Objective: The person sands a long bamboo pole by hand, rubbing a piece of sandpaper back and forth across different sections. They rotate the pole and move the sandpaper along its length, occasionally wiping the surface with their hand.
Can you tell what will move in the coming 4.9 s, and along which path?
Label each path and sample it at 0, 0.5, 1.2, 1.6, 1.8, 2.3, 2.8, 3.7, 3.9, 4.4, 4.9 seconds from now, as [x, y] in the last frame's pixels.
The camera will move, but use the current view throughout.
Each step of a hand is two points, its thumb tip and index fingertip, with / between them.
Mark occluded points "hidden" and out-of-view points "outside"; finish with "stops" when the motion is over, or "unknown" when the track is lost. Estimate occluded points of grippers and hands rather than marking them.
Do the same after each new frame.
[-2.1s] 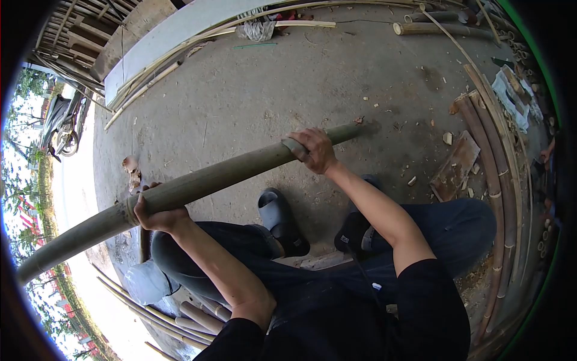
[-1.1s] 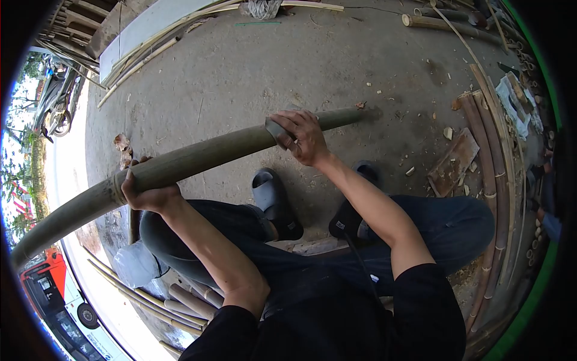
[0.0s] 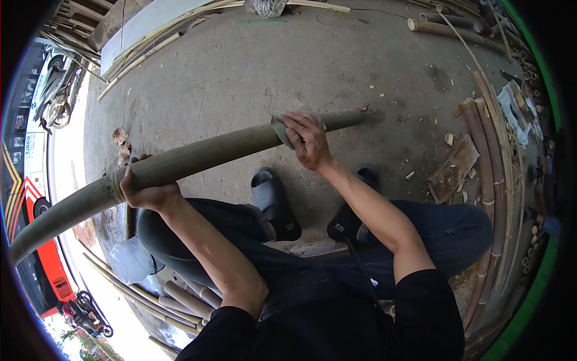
long green bamboo pole: [183, 162] [183, 160] [186, 161] [182, 162] [195, 145] [206, 139] [177, 159] [178, 156] [178, 155] [179, 142] [184, 151]
piece of sandpaper: [282, 131] [293, 123] [288, 129] [310, 125] [324, 108] [332, 100] [301, 160] [292, 150] [299, 140] [321, 110] [251, 179]
left hand: [127, 174]/[129, 159] [129, 172]/[131, 157] [126, 173]/[132, 156] [131, 172]/[135, 157] [152, 153]/[156, 138] [137, 158]/[145, 138] [120, 186]/[111, 162] [123, 185]/[113, 160] [122, 182]/[113, 158] [104, 171]/[111, 162] [102, 177]/[97, 160]
right hand: [299, 128]/[293, 118] [298, 116]/[295, 116] [299, 123]/[295, 117] [322, 107]/[320, 114] [335, 86]/[337, 98] [346, 75]/[339, 80] [301, 141]/[310, 104] [295, 130]/[296, 95] [301, 120]/[296, 94] [325, 97]/[320, 81] [296, 122]/[300, 92]

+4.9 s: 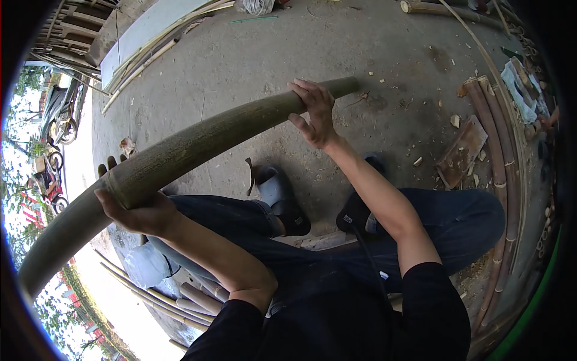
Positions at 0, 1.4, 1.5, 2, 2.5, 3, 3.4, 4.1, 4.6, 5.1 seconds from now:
long green bamboo pole: [179, 154] [184, 157] [192, 162] [186, 165] [179, 166] [181, 170] [184, 171] [184, 171] [185, 171] [170, 178]
piece of sandpaper: [250, 176] [306, 78] [274, 103] [304, 104] [347, 103] [329, 99] [273, 125] [314, 105] [294, 113] [291, 111]
left hand: [103, 186]/[99, 171] [103, 192]/[107, 174] [95, 203]/[100, 183] [95, 197]/[100, 183] [98, 198]/[99, 176] [109, 202]/[112, 183] [107, 206]/[109, 185] [109, 205]/[112, 185] [108, 209]/[110, 187] [111, 206]/[108, 191]
right hand: [290, 116]/[292, 85] [317, 87]/[306, 85] [286, 107]/[275, 108] [309, 111]/[300, 99] [347, 105]/[341, 94] [330, 104]/[325, 96] [283, 123]/[277, 113] [319, 116]/[320, 98] [304, 124]/[302, 104] [300, 125]/[299, 104]

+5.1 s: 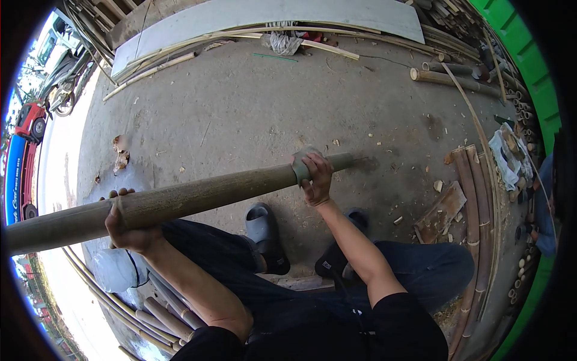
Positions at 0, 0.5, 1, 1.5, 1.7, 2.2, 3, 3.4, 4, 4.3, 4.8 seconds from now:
long green bamboo pole: [179, 200] [182, 200] [180, 201] [184, 200] [184, 200] [183, 199] [175, 200] [176, 209] [185, 202] [191, 200] [198, 198]
piece of sandpaper: [303, 164] [296, 167] [290, 169] [284, 173] [346, 154] [312, 155] [291, 168] [286, 176] [298, 176] [349, 163] [330, 161]
left hand: [112, 212]/[109, 193] [113, 209]/[111, 192] [113, 210]/[114, 192] [112, 209]/[116, 192] [114, 209]/[118, 193] [115, 208]/[118, 192] [117, 205]/[120, 190] [117, 217]/[121, 200] [128, 206]/[129, 193] stops
right hand: [305, 177]/[307, 157] [299, 178]/[303, 158] [296, 177]/[299, 157] [294, 175]/[290, 159] [337, 159]/[336, 151] [309, 167]/[305, 152] [282, 186]/[290, 161] [276, 188]/[277, 161] [301, 171]/[299, 161] [343, 159]/[341, 154] [331, 159]/[331, 155]

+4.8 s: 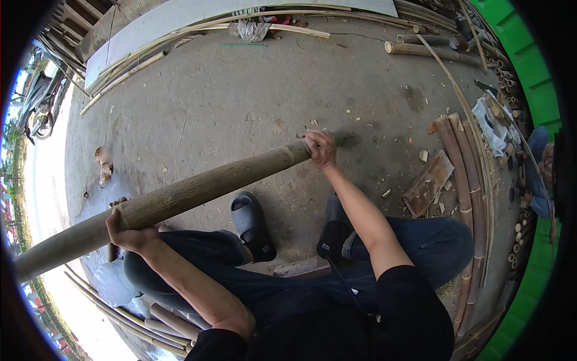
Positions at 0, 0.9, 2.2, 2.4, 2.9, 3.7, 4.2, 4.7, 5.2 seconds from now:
long green bamboo pole: [180, 197] [178, 196] [181, 190] [184, 189] [180, 191] [188, 188] [149, 178] [140, 151] [142, 157]
piece of sandpaper: [308, 142] [312, 137] [302, 138] [252, 159] [255, 159] [263, 162] [228, 179] [302, 126] [300, 143]
left hand: [112, 214]/[114, 201] [111, 208]/[113, 202] [117, 195]/[120, 207] [116, 195]/[121, 205] [116, 197]/[119, 205] [105, 190]/[110, 186] [20, 208]/[25, 170] [36, 143]/[45, 136] [33, 161]/[40, 147]
right hand: [310, 140]/[309, 135] [311, 144]/[311, 133] [299, 144]/[300, 131] [257, 164]/[257, 149] [261, 159]/[257, 149] [258, 156]/[265, 164] [212, 146]/[227, 156] [297, 135]/[290, 127] [297, 141]/[293, 135]

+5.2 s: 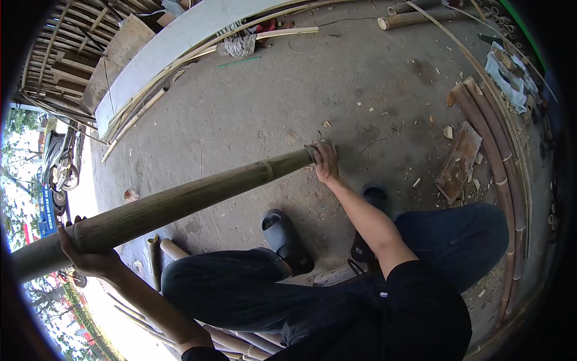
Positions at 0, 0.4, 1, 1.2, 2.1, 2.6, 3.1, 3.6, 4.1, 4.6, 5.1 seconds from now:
long green bamboo pole: [155, 210] [154, 208] [149, 214] [150, 217] [144, 220] [140, 220] [136, 226] [140, 223] [144, 223] [144, 219] [153, 215]
piece of sandpaper: [315, 152] [307, 152] [292, 161] [249, 181] [252, 178] [241, 176] [243, 178] [255, 177] [259, 173] [275, 161] [260, 170]
left hand: [60, 235]/[64, 220] [55, 228]/[63, 219] [59, 227]/[66, 222] [59, 229]/[66, 225] [57, 240]/[63, 227] [62, 235]/[68, 228] [66, 238]/[71, 235] [65, 237]/[69, 233] [62, 238]/[67, 232] [63, 236]/[70, 233] [71, 231]/[74, 234]
right hand: [310, 152]/[306, 145] [304, 154]/[299, 146] [288, 167]/[281, 149] [253, 188]/[247, 163] [264, 189]/[259, 161] [252, 181]/[250, 161] [255, 188]/[242, 163] [256, 182]/[251, 162] [261, 177]/[252, 160] [274, 163]/[266, 146] [260, 175]/[255, 153]

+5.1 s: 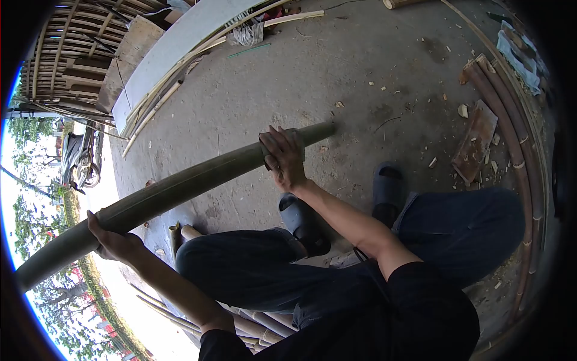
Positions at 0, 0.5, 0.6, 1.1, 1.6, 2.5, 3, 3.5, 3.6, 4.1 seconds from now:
long green bamboo pole: [167, 193] [174, 190] [170, 191] [152, 202] [147, 204] [162, 203] [156, 200] [162, 205] [162, 204] [167, 201]
piece of sandpaper: [270, 149] [266, 152] [280, 136] [258, 156] [257, 147] [320, 128] [220, 162] [235, 162] [239, 157] [294, 134]
left hand: [89, 212]/[92, 217] [88, 211]/[90, 214] [89, 210]/[89, 214] [89, 212]/[90, 222] [88, 215]/[89, 222] [96, 235]/[95, 219] [89, 220]/[90, 220] [92, 251]/[80, 225] [89, 241]/[83, 220] [99, 224]/[101, 217]
right hand: [271, 153]/[265, 133] [266, 154]/[258, 137] [277, 141]/[272, 125] [265, 157]/[259, 136] [263, 156]/[254, 138] [311, 123]/[310, 125] [227, 150]/[234, 155] [233, 154]/[244, 163] [241, 149]/[249, 157] [294, 126]/[292, 127]

